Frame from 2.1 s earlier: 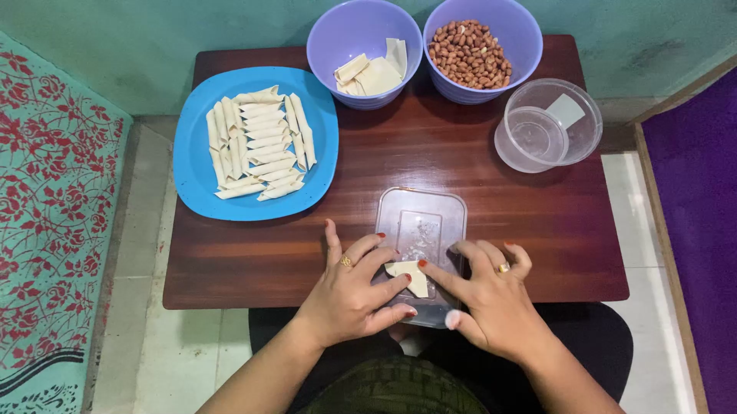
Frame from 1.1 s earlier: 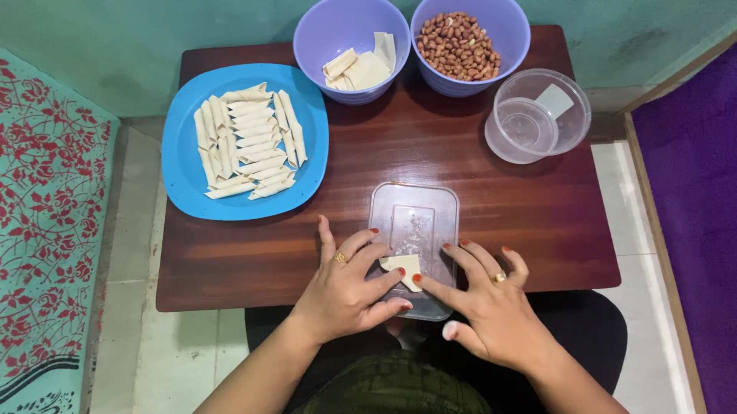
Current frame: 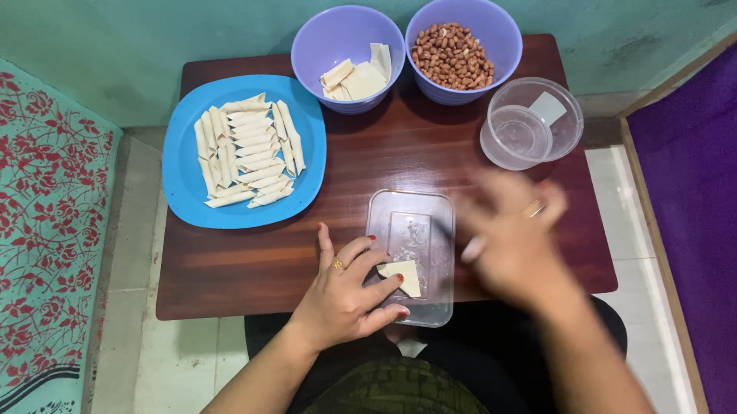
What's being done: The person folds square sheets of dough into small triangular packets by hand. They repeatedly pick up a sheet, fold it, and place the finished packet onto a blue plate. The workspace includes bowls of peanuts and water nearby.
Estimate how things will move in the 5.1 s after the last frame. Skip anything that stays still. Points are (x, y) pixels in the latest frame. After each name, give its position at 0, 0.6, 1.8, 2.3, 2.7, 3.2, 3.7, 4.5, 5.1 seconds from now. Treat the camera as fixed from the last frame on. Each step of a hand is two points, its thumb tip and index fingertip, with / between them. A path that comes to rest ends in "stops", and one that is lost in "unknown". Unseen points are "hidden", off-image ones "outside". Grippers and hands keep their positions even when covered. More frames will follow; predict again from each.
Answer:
left hand: (409, 310)/(397, 285) (409, 309)/(395, 285) (405, 303)/(399, 282) (395, 279)/(393, 282) (395, 282)/(391, 276) (390, 280)/(385, 280) (386, 282)/(383, 282) (390, 277)/(383, 276) (383, 272)/(381, 268)
right hand: (466, 235)/(447, 201) (544, 132)/(521, 134) (440, 304)/(422, 260) (413, 296)/(413, 269) (406, 288)/(403, 265) (408, 285)/(398, 265) (408, 287)/(397, 266) (416, 281)/(394, 263) (411, 278)/(393, 254)

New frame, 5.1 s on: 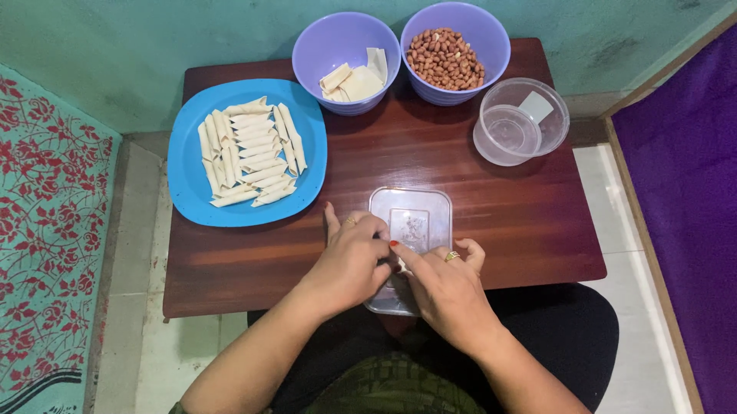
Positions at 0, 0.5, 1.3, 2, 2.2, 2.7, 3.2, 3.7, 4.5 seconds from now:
small pale dough sheet: (401, 265) (403, 263) (405, 253) (410, 256) (415, 255) (419, 284) (407, 273) stops
left hand: (386, 267)/(384, 264) (395, 268)/(381, 270) (395, 261)/(389, 259) (399, 264)/(395, 257) (404, 257)/(396, 251) (412, 292)/(400, 284) (405, 280)/(403, 278) (400, 279)/(400, 269) (398, 277)/(399, 275)
right hand: (413, 271)/(396, 248) (416, 268)/(399, 245) (417, 263)/(402, 239) (426, 262)/(410, 232) (440, 256)/(422, 224) (439, 287)/(432, 264) (441, 310)/(415, 279) (420, 306)/(412, 276) (418, 302)/(413, 275)

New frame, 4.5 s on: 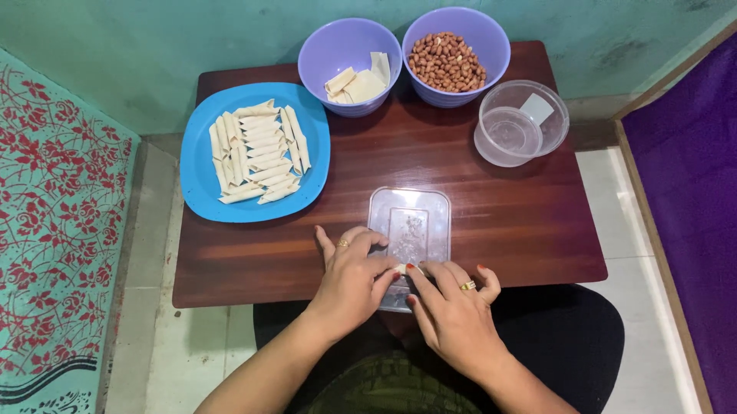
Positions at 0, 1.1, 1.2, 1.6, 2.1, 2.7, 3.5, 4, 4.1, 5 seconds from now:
small pale dough sheet: (401, 269) (401, 250) (401, 250) (403, 240) (403, 231) (414, 228) (412, 243) (414, 247) (411, 248) (406, 259)
left hand: (396, 273)/(397, 271) (404, 280)/(407, 252) (401, 274)/(406, 251) (401, 274)/(407, 248) (404, 264)/(407, 235) (406, 239)/(410, 223) (406, 248)/(411, 240) (400, 250)/(415, 231) (403, 253)/(415, 233) (400, 269)/(403, 259)
right hand: (414, 297)/(410, 271) (411, 292)/(415, 256) (412, 296)/(416, 257) (408, 279)/(415, 238) (409, 272)/(415, 230) (424, 240)/(422, 229) (418, 251)/(415, 244) (419, 254)/(418, 242) (418, 257)/(416, 251) (413, 267)/(414, 260)

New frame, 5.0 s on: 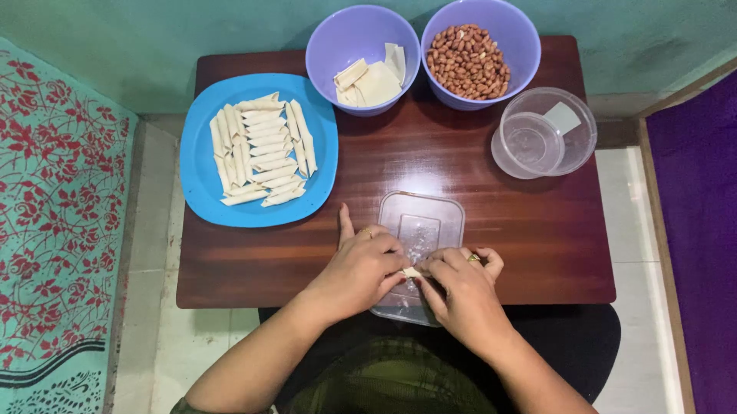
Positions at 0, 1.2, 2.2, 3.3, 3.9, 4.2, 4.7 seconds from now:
small pale dough sheet: (411, 271) (410, 270) (409, 274) (410, 268) (412, 262) (416, 258) (421, 247)
left hand: (404, 280)/(408, 271) (397, 273)/(394, 277) (403, 274)/(404, 272) (405, 272)/(408, 264) (411, 265)/(409, 257) (413, 259)/(413, 251) (415, 251)/(414, 244)
right hand: (418, 280)/(419, 273) (421, 276)/(419, 269) (416, 281)/(417, 273) (422, 279)/(422, 272) (426, 270)/(423, 264) (433, 265)/(426, 259) (433, 268)/(427, 249)

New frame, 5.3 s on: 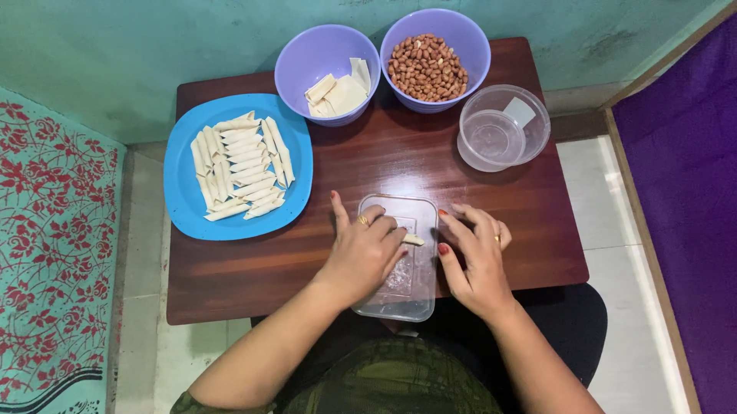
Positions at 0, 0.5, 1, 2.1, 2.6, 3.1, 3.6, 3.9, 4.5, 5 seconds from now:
small pale dough sheet: (411, 239) (407, 265) (405, 244) (409, 244) (409, 246) (406, 263) (394, 278) (391, 285) (400, 279) (395, 271)
left hand: (405, 247)/(403, 233) (401, 270)/(396, 260) (400, 253)/(402, 241) (404, 249)/(405, 245) (409, 251)/(406, 247) (407, 272)/(407, 254) (399, 298)/(391, 266) (379, 293)/(389, 276) (392, 285)/(393, 275) (394, 279)/(387, 283)
right hand: (441, 247)/(440, 214) (439, 247)/(441, 226) (414, 260)/(410, 231) (422, 247)/(418, 241) (416, 246)/(414, 242) (419, 273)/(420, 272) (414, 292)/(414, 288) (406, 292)/(405, 287) (422, 295)/(410, 276) (410, 296)/(402, 269)

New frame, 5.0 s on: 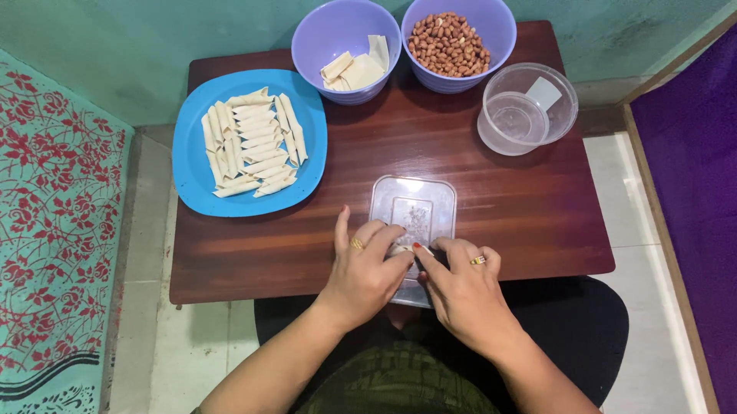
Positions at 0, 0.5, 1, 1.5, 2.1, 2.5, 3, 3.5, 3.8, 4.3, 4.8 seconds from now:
small pale dough sheet: (411, 248) (419, 241) (417, 239) (418, 251) (420, 249) (412, 253) (395, 267) (417, 258) (419, 255) stops
left hand: (410, 255)/(403, 260) (411, 247)/(407, 237) (412, 246)/(408, 234) (409, 257)/(410, 246) (408, 259)/(416, 247) (420, 266)/(419, 244) (397, 251)/(412, 259) (404, 274)/(403, 264) (408, 269)/(407, 258) stops
right hand: (425, 278)/(417, 249) (442, 264)/(431, 232) (454, 242)/(452, 218) (452, 242)/(452, 226) (456, 244)/(452, 231) (457, 244)/(452, 231) (458, 245)/(452, 231) (456, 248)/(450, 234) (456, 259)/(446, 242) (561, 111)/(524, 116) (554, 118)/(530, 128)

